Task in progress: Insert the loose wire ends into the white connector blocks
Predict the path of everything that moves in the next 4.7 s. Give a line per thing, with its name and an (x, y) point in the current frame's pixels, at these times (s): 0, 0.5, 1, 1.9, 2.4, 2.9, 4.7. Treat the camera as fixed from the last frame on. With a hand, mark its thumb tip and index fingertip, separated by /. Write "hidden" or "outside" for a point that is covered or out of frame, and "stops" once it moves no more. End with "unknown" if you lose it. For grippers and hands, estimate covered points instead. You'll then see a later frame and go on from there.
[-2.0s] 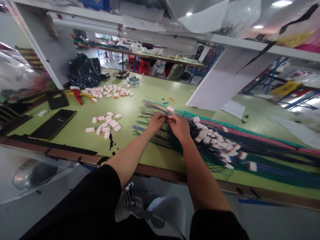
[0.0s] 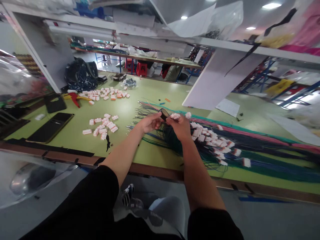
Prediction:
black tape roll: (164, 115) (173, 127) (164, 118) (165, 119) hidden hidden (127, 102)
wire harness with white connector: (175, 116) (182, 114) (172, 109) (169, 108) (160, 106) (163, 105) hidden
left hand: (165, 113)/(162, 117) (175, 132)/(173, 126) (165, 120)/(164, 116) (167, 120)/(168, 119) (162, 116)/(162, 121) (162, 117)/(161, 118) unknown
right hand: (166, 118)/(168, 119) (172, 115)/(175, 118) (164, 114)/(165, 115) (164, 116)/(170, 117) (165, 120)/(164, 121) (163, 127)/(163, 132) (128, 103)/(128, 103)

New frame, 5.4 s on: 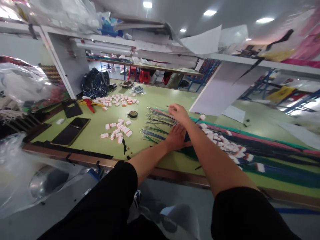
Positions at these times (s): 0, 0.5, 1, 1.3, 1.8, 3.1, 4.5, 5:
right hand: (168, 109)/(167, 107) (178, 133)/(181, 126) (186, 128)/(186, 123) (166, 141)/(164, 142) (172, 137)/(170, 141) (150, 141)/(148, 142) (159, 137)/(158, 140) (156, 139)/(156, 144)

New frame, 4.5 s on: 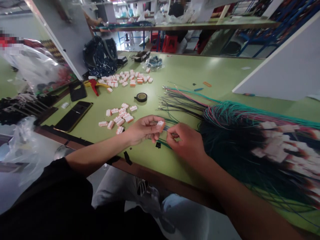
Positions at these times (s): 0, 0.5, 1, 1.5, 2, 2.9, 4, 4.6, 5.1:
white and orange connector block: (160, 125) (160, 127) (160, 128) (154, 141) (156, 130) (155, 123) (161, 118) (174, 110) (172, 112)
green wire: (169, 133) (166, 135) (166, 134) (165, 144) (166, 134) (166, 127) (170, 122) (182, 117) (180, 118)
left hand: (165, 128)/(164, 123) (167, 132)/(162, 126) (166, 132)/(162, 127) (156, 148)/(155, 142) (161, 137)/(160, 129) (160, 128)/(158, 122) (148, 129)/(147, 129) (146, 133)/(145, 136) (146, 131)/(146, 134)
right hand: (170, 132)/(168, 137) (165, 135)/(165, 141) (165, 135)/(164, 141) (173, 132)/(172, 135) (166, 131)/(162, 130) (171, 125)/(169, 126) (174, 118)/(177, 122) (185, 112)/(188, 117) (183, 112)/(187, 118)

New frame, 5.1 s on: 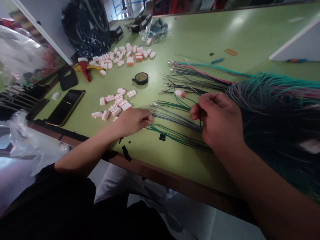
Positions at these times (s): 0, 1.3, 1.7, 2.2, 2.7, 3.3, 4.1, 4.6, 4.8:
white and orange connector block: (180, 94) (180, 95) (178, 96) (177, 96) (177, 96) (177, 96) (164, 110) (164, 140) (166, 152)
green wire: (191, 101) (192, 102) (190, 103) (188, 102) (188, 103) (189, 103) (176, 114) (178, 150) (180, 155)
blue wire: hidden hidden hidden hidden hidden (168, 118) (168, 118) (176, 123) (176, 123)
left hand: (147, 121)/(148, 124) (149, 121)/(152, 115) (150, 121)/(151, 116) (149, 121)/(152, 116) (149, 121)/(152, 114) (149, 122)/(152, 115) (154, 113)/(152, 110) (165, 140)/(172, 131) (163, 156)/(166, 150)
right hand: (196, 93)/(203, 101) (196, 91)/(202, 101) (195, 95)/(200, 101) (194, 92)/(200, 101) (195, 91)/(200, 102) (194, 95)/(199, 101) (182, 107)/(186, 112) (178, 111)/(181, 116) (184, 107)/(186, 112)

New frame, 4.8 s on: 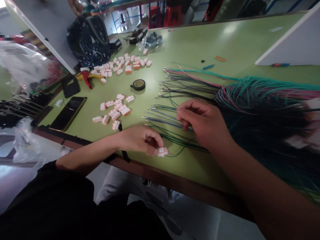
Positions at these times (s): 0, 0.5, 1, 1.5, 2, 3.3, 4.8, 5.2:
white and orange connector block: (162, 152) (163, 156) (161, 129) (160, 126) (159, 124) (162, 137) (158, 121) (158, 121)
green wire: (175, 155) (177, 156) (170, 134) (170, 132) (168, 131) (174, 141) (169, 127) (168, 127)
blue wire: (171, 125) (170, 125) (170, 126) (169, 125) (168, 125) (174, 138) hidden hidden
left hand: (160, 155)/(163, 150) (162, 157)/(166, 158) (159, 129)/(166, 124) (157, 127)/(167, 118) (164, 130)/(165, 119) (164, 145)/(168, 135) (161, 128)/(163, 118) (162, 127)/(163, 118)
right hand: (177, 110)/(179, 114) (178, 108)/(180, 110) (170, 126)/(174, 132) (169, 127)/(175, 134) (172, 126)/(175, 135) (188, 110)/(187, 113) (172, 122)/(171, 126) (173, 124)/(171, 127)

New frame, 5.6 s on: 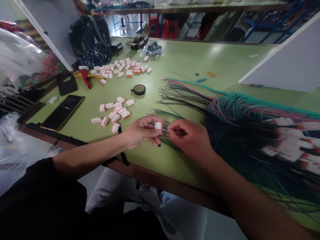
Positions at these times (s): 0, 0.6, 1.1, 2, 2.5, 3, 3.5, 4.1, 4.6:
white and orange connector block: (158, 126) (159, 127) (161, 129) (161, 132) (161, 129) (161, 128) (159, 123) (160, 124) (161, 125)
green wire: (166, 133) (170, 134) (173, 135) (175, 139) (174, 135) (172, 134) (169, 130) (169, 131) hidden
black wire: hidden hidden hidden (181, 105) (178, 119) (169, 125) (168, 125) stops
left hand: (163, 132)/(163, 124) (165, 132)/(163, 123) (165, 136)/(167, 126) (166, 141)/(166, 129) (165, 137)/(166, 127) (164, 133)/(165, 124) (164, 129)/(164, 121) (163, 130)/(165, 121) (167, 132)/(166, 124)
right hand: (170, 130)/(169, 133) (167, 131)/(166, 134) (174, 120)/(173, 125) (188, 106)/(186, 106) (182, 119)/(177, 120) (173, 125)/(170, 127) (174, 127)/(173, 131) (173, 127)/(173, 132) (170, 128)/(171, 134)

